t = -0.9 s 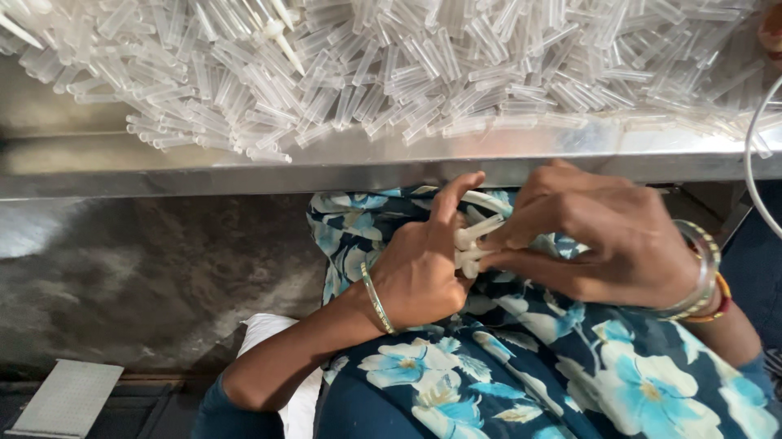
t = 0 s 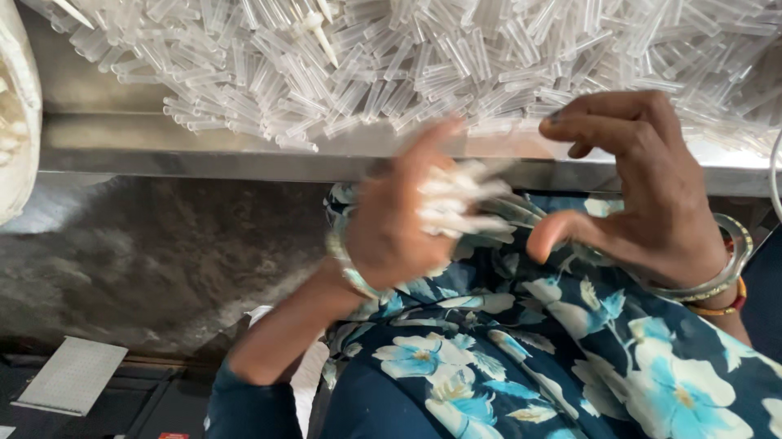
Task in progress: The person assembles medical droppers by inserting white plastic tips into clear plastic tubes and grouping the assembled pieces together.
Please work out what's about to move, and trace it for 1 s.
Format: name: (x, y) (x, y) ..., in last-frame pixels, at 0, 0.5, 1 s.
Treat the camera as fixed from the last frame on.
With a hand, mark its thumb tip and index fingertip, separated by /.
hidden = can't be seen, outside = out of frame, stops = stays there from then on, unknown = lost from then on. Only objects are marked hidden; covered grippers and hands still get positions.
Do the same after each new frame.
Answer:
left hand: (462, 211)/(444, 117) (25, 109)/outside outside
right hand: (534, 251)/(557, 126) (526, 211)/(540, 131) (542, 165)/(555, 107)

